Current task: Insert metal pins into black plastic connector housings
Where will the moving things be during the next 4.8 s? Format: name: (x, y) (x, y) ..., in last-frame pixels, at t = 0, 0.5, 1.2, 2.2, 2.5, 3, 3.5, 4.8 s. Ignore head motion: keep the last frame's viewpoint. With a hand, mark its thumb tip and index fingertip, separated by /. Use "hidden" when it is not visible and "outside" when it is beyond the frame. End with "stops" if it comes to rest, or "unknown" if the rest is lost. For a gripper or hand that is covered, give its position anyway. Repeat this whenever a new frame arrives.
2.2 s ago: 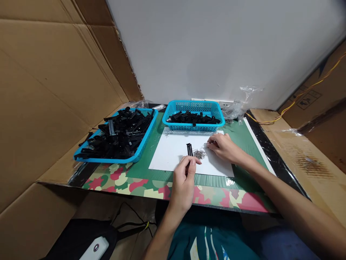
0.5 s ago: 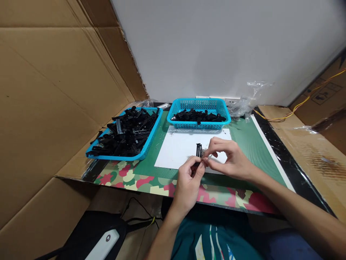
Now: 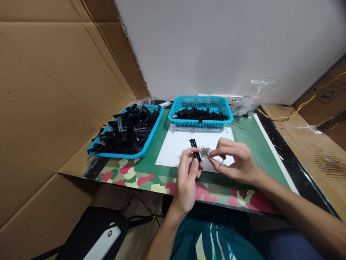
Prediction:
black plastic connector housing: (196, 151) (201, 151) (205, 152) (215, 162) (213, 164) (211, 164) (210, 167) (203, 104)
thin metal pick tool: (221, 165) (216, 174) (215, 168) (214, 148) (218, 145) (218, 147) (218, 150) (233, 129)
left hand: (197, 158)/(200, 152) (201, 161)/(196, 143) (201, 160)/(204, 145) (209, 167)/(211, 163) (209, 168)/(211, 164) (209, 168)/(212, 164) (211, 169)/(215, 167) (208, 104)/(211, 100)
right hand: (213, 158)/(210, 161) (210, 162)/(205, 166) (212, 158)/(204, 162) (219, 150)/(212, 153) (212, 152)/(213, 156) (213, 154)/(213, 158) (212, 158)/(213, 163) (238, 125)/(230, 126)

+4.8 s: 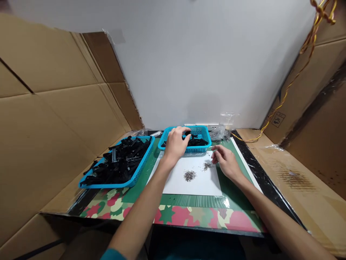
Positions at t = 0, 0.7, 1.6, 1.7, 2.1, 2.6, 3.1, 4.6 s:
black plastic connector housing: hidden hidden hidden (136, 141) (163, 149) (188, 171) (193, 176) (200, 187)
thin metal pick tool: (213, 154) (214, 160) (212, 156) (212, 157) (210, 158) (205, 166) (203, 170) (206, 176)
left hand: (190, 136)/(192, 132) (172, 134)/(174, 133) (142, 148)/(142, 148) (140, 144)/(141, 143) (168, 151)/(166, 151) (192, 167)/(192, 169) (199, 177)/(200, 180) (205, 194)/(206, 184)
right hand: (215, 150)/(211, 151) (213, 164)/(213, 166) (211, 159)/(212, 157) (210, 159)/(212, 158) (209, 161)/(211, 161) (203, 172)/(203, 172) (200, 178)/(200, 180) (208, 181)/(208, 184)

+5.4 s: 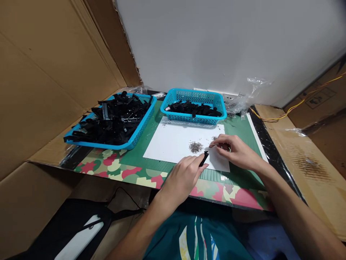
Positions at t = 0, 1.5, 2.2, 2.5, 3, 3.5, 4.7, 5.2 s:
black plastic connector housing: (204, 159) (189, 151) (186, 150) (187, 150) (188, 156) (186, 154) (192, 152) (196, 154)
thin metal pick tool: (214, 145) (205, 141) (203, 141) (201, 143) (197, 153) (199, 152) (197, 172) (199, 167)
left hand: (207, 166)/(208, 157) (190, 152)/(191, 149) (189, 151)/(195, 150) (190, 153)/(196, 148) (195, 155)/(198, 157) (192, 152)/(193, 157) (192, 163)/(196, 148) (193, 164)/(201, 148)
right hand: (215, 148)/(208, 149) (203, 143)/(201, 144) (206, 142)/(205, 144) (204, 145)/(203, 147) (197, 153)/(198, 156) (197, 153)/(195, 155) (200, 163)/(196, 164) (202, 160)/(196, 163)

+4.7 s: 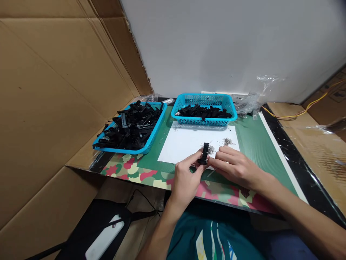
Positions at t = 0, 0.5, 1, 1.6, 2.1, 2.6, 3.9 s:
black plastic connector housing: (205, 154) (209, 155) (208, 162) (211, 163) (209, 163) (210, 149) hidden
thin metal pick tool: (211, 173) (212, 168) (217, 164) (221, 143) (218, 149) (243, 134) (239, 135)
left hand: (205, 164)/(208, 149) (206, 165)/(213, 149) (211, 162)/(211, 159) (212, 166)/(215, 162) (211, 166)/(215, 167) (208, 153)/(209, 147) (137, 124)/(133, 122)
right hand: (214, 164)/(209, 166) (215, 161)/(210, 164) (218, 158)/(213, 161) (213, 152)/(215, 152) (211, 155)/(215, 162) (230, 139)/(231, 140) (236, 138)/(239, 140)

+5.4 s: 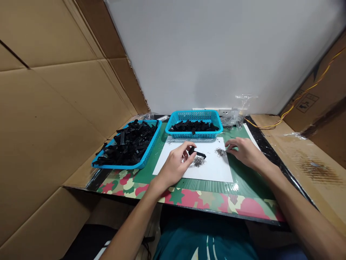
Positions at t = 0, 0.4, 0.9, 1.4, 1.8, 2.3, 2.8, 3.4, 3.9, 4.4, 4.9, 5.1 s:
black plastic connector housing: (197, 153) (197, 167) (196, 169) (204, 177) (204, 179) (201, 177) (197, 178) (201, 182) (202, 166) (206, 173) stops
thin metal pick tool: (228, 147) (230, 149) (221, 146) (203, 165) (206, 167) (203, 169) (203, 171) (205, 170) (220, 154) (219, 158) (216, 162) (215, 163)
left hand: (196, 153)/(197, 149) (193, 165)/(193, 162) (194, 168)/(198, 166) (202, 170)/(204, 177) (201, 171)/(204, 175) (198, 169)/(203, 170) (198, 171)/(200, 176) (204, 175)/(203, 178) (202, 171)/(204, 167) (208, 179)/(211, 169) (210, 182)/(212, 171) (210, 182)/(211, 172)
right hand: (229, 149)/(224, 148) (230, 148)/(226, 150) (219, 148)/(215, 145) (202, 168)/(201, 167) (201, 173)/(201, 170) (202, 171)/(196, 170) (206, 173)/(198, 174) (202, 172)/(202, 175) (211, 156)/(216, 158) (213, 165)/(218, 167) (212, 167)/(216, 170) (211, 167)/(217, 171)

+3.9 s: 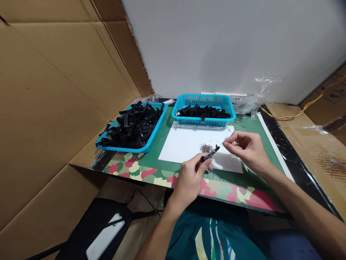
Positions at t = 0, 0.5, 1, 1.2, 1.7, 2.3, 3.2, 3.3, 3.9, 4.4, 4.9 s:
black plastic connector housing: (210, 154) (214, 161) (215, 161) (215, 162) (215, 162) (215, 161) (211, 160) (208, 158) (193, 145) stops
thin metal pick tool: (232, 142) (229, 147) (224, 151) (223, 151) (223, 150) (224, 139) (225, 133) (224, 134) (213, 136) (215, 141) (218, 137)
left hand: (211, 159)/(212, 155) (216, 167)/(218, 157) (217, 170)/(219, 159) (217, 170)/(219, 160) (217, 170)/(219, 160) (215, 168)/(219, 159) (212, 164)/(217, 154) (210, 161)/(213, 151) (194, 153)/(194, 154) (196, 154)/(196, 154) (198, 154)/(200, 154)
right hand: (222, 144)/(226, 147) (222, 153)/(226, 156) (219, 155)/(224, 158) (219, 155)/(225, 160) (221, 151)/(220, 154) (216, 144)/(220, 148) (219, 139)/(218, 143) (221, 135)/(216, 138) (212, 139)/(209, 140) (213, 145)/(211, 147) (215, 140)/(215, 145)

